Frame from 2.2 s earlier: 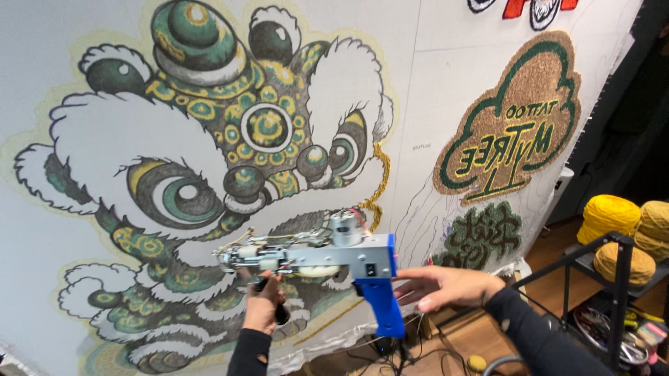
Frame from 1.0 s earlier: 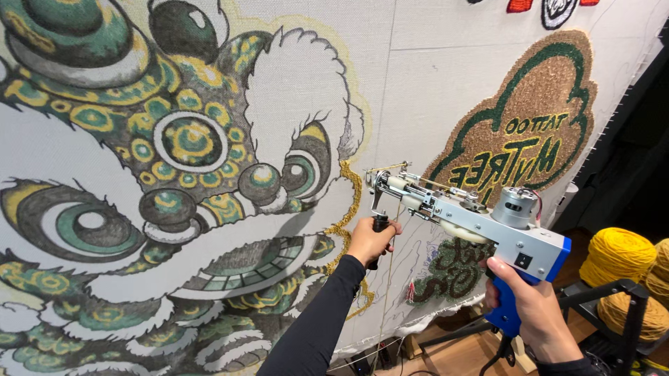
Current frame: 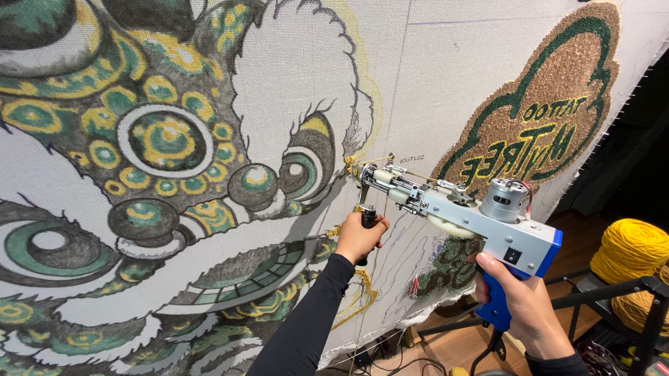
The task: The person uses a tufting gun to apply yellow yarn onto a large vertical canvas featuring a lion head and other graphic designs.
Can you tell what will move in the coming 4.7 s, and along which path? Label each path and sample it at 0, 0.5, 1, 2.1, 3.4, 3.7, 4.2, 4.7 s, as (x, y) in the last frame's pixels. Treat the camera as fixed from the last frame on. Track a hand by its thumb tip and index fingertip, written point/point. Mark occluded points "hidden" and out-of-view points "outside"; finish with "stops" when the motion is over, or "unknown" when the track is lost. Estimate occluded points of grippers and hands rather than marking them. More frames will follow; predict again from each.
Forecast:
blue and silver tufting gun: (473, 221) (478, 225) (474, 223) (414, 210) (488, 226) (473, 227) (466, 223) (445, 217)
strand of yellow yarn: (366, 298) (374, 294) (372, 295) (347, 284) (375, 295) (377, 299) (364, 301) (363, 291)
left hand: (388, 221)/(382, 226) (393, 220)/(387, 226) (391, 219)/(385, 227) (360, 193)/(355, 197) (402, 212)/(401, 218) (391, 214)/(395, 216) (381, 213)/(386, 220) (378, 203)/(376, 211)
right hand: (482, 258)/(474, 259) (487, 261)/(476, 263) (482, 259)/(475, 262) (414, 243)/(422, 231) (503, 272)/(484, 261) (484, 266)/(470, 261) (474, 261)/(460, 259) (447, 252)/(447, 256)

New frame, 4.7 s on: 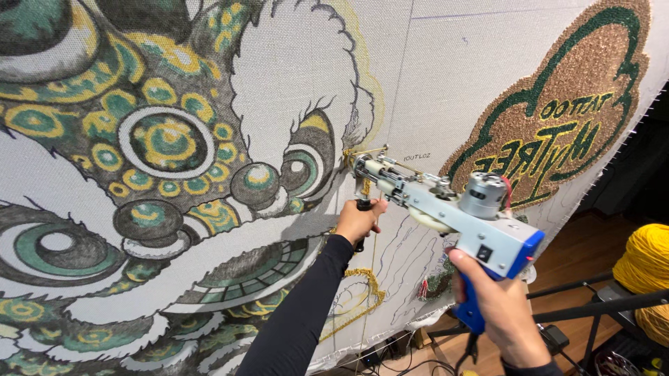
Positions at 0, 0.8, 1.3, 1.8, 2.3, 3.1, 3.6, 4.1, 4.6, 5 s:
blue and silver tufting gun: (455, 217) (422, 208) (457, 217) (495, 231) (478, 227) (423, 207) (429, 203) (478, 214) (489, 222) (483, 219)
strand of yellow yarn: (368, 292) (368, 288) (367, 285) (384, 297) (381, 301) (368, 288) (376, 277) (385, 265) (389, 292) (386, 290)
left hand: (386, 202)/(384, 209) (366, 186)/(365, 189) (388, 198)/(388, 197) (410, 213)/(412, 205) (394, 214)/(399, 218) (374, 186)/(372, 192) (373, 183)/(368, 194) (397, 197)/(399, 201) (407, 210)/(404, 210) (403, 210)/(398, 209)
right hand: (455, 254)/(455, 258) (415, 242)/(418, 253) (461, 259)/(450, 254) (506, 278)/(483, 271) (484, 267)/(467, 265) (426, 247)/(430, 244) (431, 239)/(436, 249) (487, 251)/(468, 246) (499, 261)/(480, 257) (492, 257)/(472, 255)

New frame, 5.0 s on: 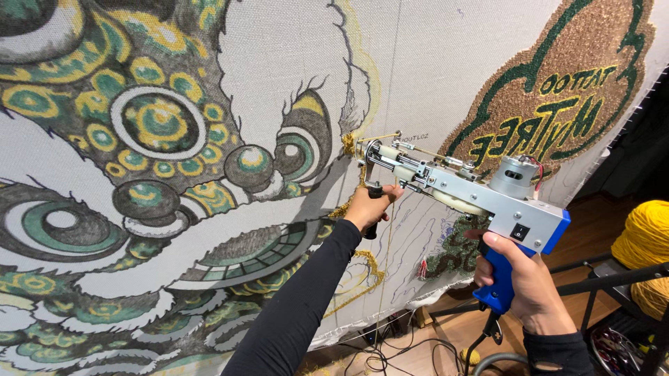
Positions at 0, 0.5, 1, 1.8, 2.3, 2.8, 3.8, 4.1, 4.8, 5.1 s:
blue and silver tufting gun: (481, 200) (448, 189) (432, 187) (452, 189) (497, 204) (476, 203) (433, 183) (440, 179) (482, 191) (506, 199)
strand of yellow yarn: (382, 272) (371, 266) (370, 245) (369, 242) (387, 271) (386, 271) (374, 241) (377, 234) (394, 255) (390, 266)
left hand: (401, 192)/(397, 192) (385, 180)/(383, 182) (373, 174)/(371, 180) (386, 174)/(384, 168) (410, 190)/(406, 193) (397, 194)/(398, 193) (379, 170)/(377, 169) (380, 165)/(378, 163) (397, 179)/(399, 176) (412, 187)/(412, 190)
right hand: (488, 237)/(468, 235) (450, 226)/(448, 231) (428, 220)/(427, 234) (451, 224)/(440, 226) (510, 244)/(480, 238) (485, 242)/(461, 243) (435, 218)/(437, 226) (439, 212)/(438, 222) (490, 229)/(469, 228) (516, 240)/(485, 234)

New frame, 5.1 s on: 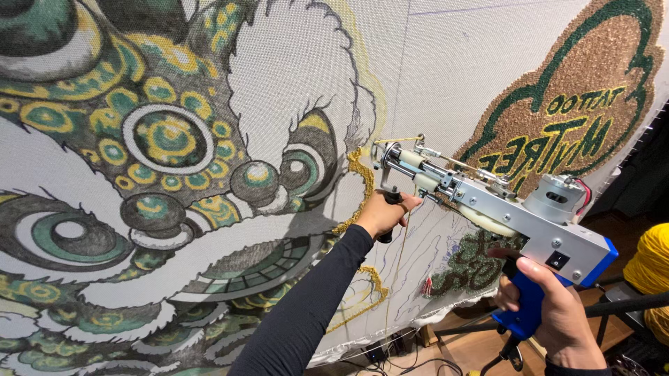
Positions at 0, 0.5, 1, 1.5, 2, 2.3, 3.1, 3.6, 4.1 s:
blue and silver tufting gun: (512, 217) (490, 223) (481, 216) (443, 205) (441, 198) (450, 201) (493, 222) (483, 220) (449, 206)
strand of yellow yarn: (393, 282) (395, 286) (389, 283) (383, 252) (377, 246) (382, 253) (408, 283) (398, 283) (396, 264)
left hand: (417, 202)/(417, 205) (409, 212)/(409, 214) (405, 209)/(402, 213) (384, 189)/(384, 191) (383, 180)/(382, 181) (387, 180)/(386, 182) (414, 204)/(412, 206) (407, 207)/(406, 209) (390, 190)/(388, 191)
right hand: (522, 261)/(491, 253) (500, 264)/(479, 263) (488, 255)/(471, 254) (439, 241)/(437, 246) (439, 233)/(435, 244) (447, 236)/(439, 243) (502, 266)/(495, 268) (490, 260)/(480, 257) (447, 244)/(450, 249)

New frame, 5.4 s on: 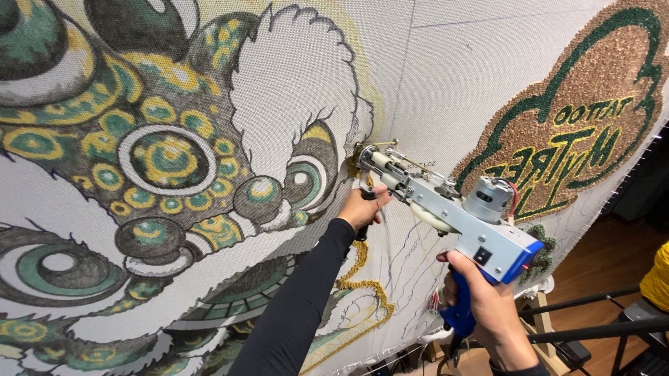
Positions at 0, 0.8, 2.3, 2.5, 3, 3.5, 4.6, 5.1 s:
blue and silver tufting gun: (453, 216) (507, 243) (450, 216) (453, 214) (468, 219) (528, 241) (422, 244) (408, 260)
strand of yellow yarn: (387, 266) (430, 306) (381, 265) (381, 263) (430, 259) (455, 297) (415, 279) (498, 211)
left hand: (389, 197)/(388, 191) (422, 219)/(421, 218) (392, 197)/(389, 200) (392, 196)/(392, 194) (405, 200)/(400, 199) (436, 219)/(436, 217) (368, 245)/(360, 245) (352, 259)/(343, 257)
right hand: (453, 256)/(445, 262) (523, 291)/(492, 285) (446, 253)/(444, 266) (451, 252)/(447, 263) (464, 260)/(455, 261) (547, 289)/(533, 288) (576, 273)/(558, 274) (540, 149)/(523, 155)

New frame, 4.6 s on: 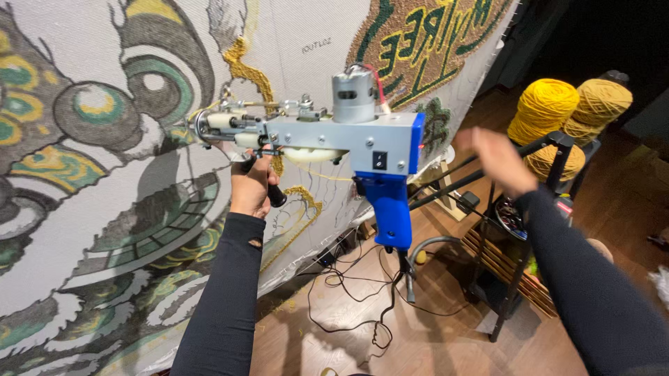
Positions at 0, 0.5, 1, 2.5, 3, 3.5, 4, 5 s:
blue and silver tufting gun: (329, 138) (319, 159) (351, 162) (426, 109) (416, 108) (416, 107) (424, 106) (386, 93)
strand of yellow yarn: (332, 179) (390, 68) (348, 222) (332, 218) (313, 212) (321, 209) (320, 208) (310, 188)
left hand: (270, 152)/(262, 155) (257, 171)/(246, 172) (279, 173)/(279, 169) (330, 112)/(326, 118) (323, 107)/(321, 118) (322, 106)/(321, 116) (327, 108)/(324, 116) (303, 97)/(303, 103)
right hand: (474, 134)/(460, 140) outside (417, 171)/(406, 161) (445, 147)/(432, 155) (431, 149)/(418, 155) (430, 146)/(418, 154) (442, 145)/(434, 151) (394, 130)/(392, 140)

